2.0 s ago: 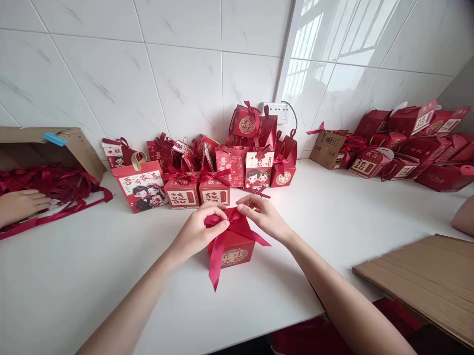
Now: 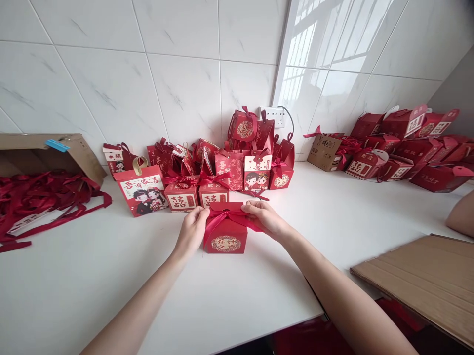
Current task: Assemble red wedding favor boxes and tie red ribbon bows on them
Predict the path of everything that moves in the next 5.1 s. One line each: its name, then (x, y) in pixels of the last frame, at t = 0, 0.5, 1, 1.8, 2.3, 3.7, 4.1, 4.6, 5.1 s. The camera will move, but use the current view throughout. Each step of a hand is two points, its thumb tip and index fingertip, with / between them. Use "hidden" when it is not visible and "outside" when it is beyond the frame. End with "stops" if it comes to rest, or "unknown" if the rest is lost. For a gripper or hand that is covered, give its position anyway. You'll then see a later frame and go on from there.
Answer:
red favor box with gold emblem and ribbon bow: (226, 230) (228, 231) (226, 234) (227, 230) (224, 210) stops

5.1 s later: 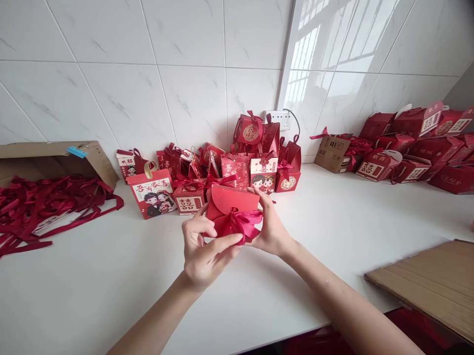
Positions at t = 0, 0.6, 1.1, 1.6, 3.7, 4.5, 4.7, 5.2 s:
red favor box with gold emblem and ribbon bow: (233, 214) (243, 198) (239, 222) (252, 209) (242, 217) (232, 213) stops
left hand: (236, 240)/(240, 239) (202, 205)/(205, 201) (231, 241)/(207, 219) (233, 234)/(219, 208) (257, 246)/(255, 239) (239, 241)/(246, 245) stops
right hand: (233, 246)/(253, 188) (242, 225)/(272, 178) (246, 248)/(251, 190) (248, 238)/(279, 183) (245, 238)/(258, 192) (234, 240)/(254, 191) stops

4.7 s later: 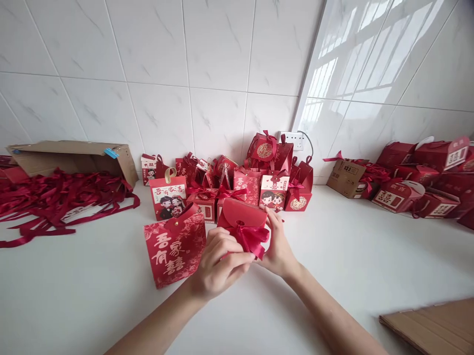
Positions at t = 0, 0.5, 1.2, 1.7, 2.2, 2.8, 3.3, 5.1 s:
red favor box with gold emblem and ribbon bow: (242, 226) (242, 225) (242, 226) (243, 224) (245, 222) (247, 222) (248, 222) (247, 234)
left hand: (248, 254)/(253, 257) (248, 254)/(253, 257) (248, 253)/(253, 257) (250, 254)/(254, 257) (250, 252)/(249, 257) (246, 247)/(246, 252) (236, 235)/(234, 240) (254, 272)/(247, 270)
right hand: (242, 251)/(266, 207) (242, 254)/(267, 207) (242, 252)/(266, 207) (243, 253)/(267, 206) (243, 252)/(270, 205) (244, 251)/(273, 205) (243, 254)/(273, 204) (246, 260)/(279, 211)

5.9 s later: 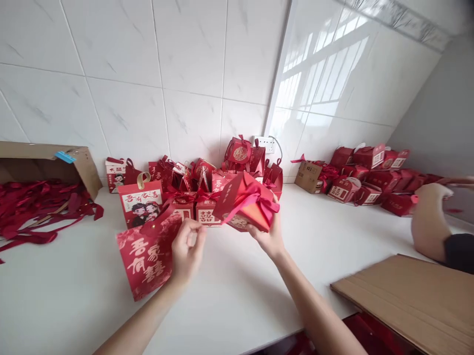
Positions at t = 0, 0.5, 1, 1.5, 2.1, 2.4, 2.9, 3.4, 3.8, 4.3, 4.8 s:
red favor box with gold emblem and ribbon bow: (246, 202) (308, 255) (406, 335) outside hidden hidden hidden hidden outside outside hidden
left hand: (203, 227)/(203, 235) (229, 254)/(231, 264) (238, 260)/(234, 265) unknown
right hand: (248, 225)/(265, 192) (347, 261)/(293, 251) outside/(453, 319) unknown

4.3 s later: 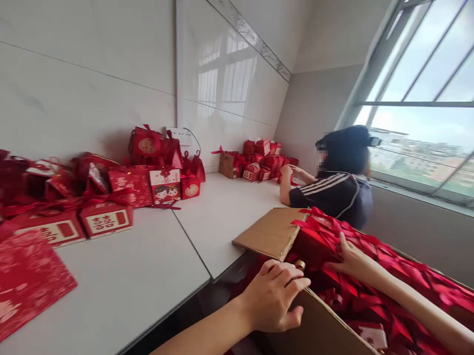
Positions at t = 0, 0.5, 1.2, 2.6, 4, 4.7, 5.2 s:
red floral favor box with gold characters and loop handle: (28, 279) (28, 279) (70, 268) (118, 271) (122, 272) stops
left hand: (301, 308)/(307, 283) (158, 263)/(164, 263) (163, 280)/(168, 279) (92, 241)/(108, 217) (100, 240)/(113, 218) stops
right hand: (324, 247)/(325, 233) (222, 259)/(217, 240) (68, 219)/(39, 238) (111, 243)/(118, 235) (120, 234)/(121, 237) stops

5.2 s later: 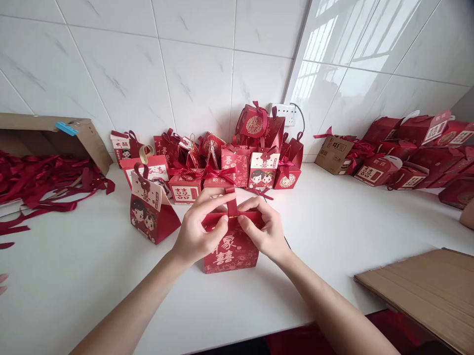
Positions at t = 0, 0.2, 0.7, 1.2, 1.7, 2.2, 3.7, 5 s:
red floral favor box with gold characters and loop handle: (231, 245) (231, 243) (231, 243) (231, 246) (232, 248) (232, 249) (231, 249) (249, 205)
left hand: (226, 215)/(238, 197) (228, 216)/(238, 197) (229, 215)/(230, 193) (230, 215)/(227, 197) (230, 215)/(233, 215) (230, 216)/(240, 210) (230, 216)/(236, 210) (238, 226)/(230, 194)
right hand: (240, 218)/(241, 217) (239, 218)/(241, 218) (243, 220)/(241, 216) (240, 218)/(242, 218) (238, 216)/(236, 211) (241, 213)/(244, 221) (242, 217)/(245, 221) (278, 185)/(280, 182)

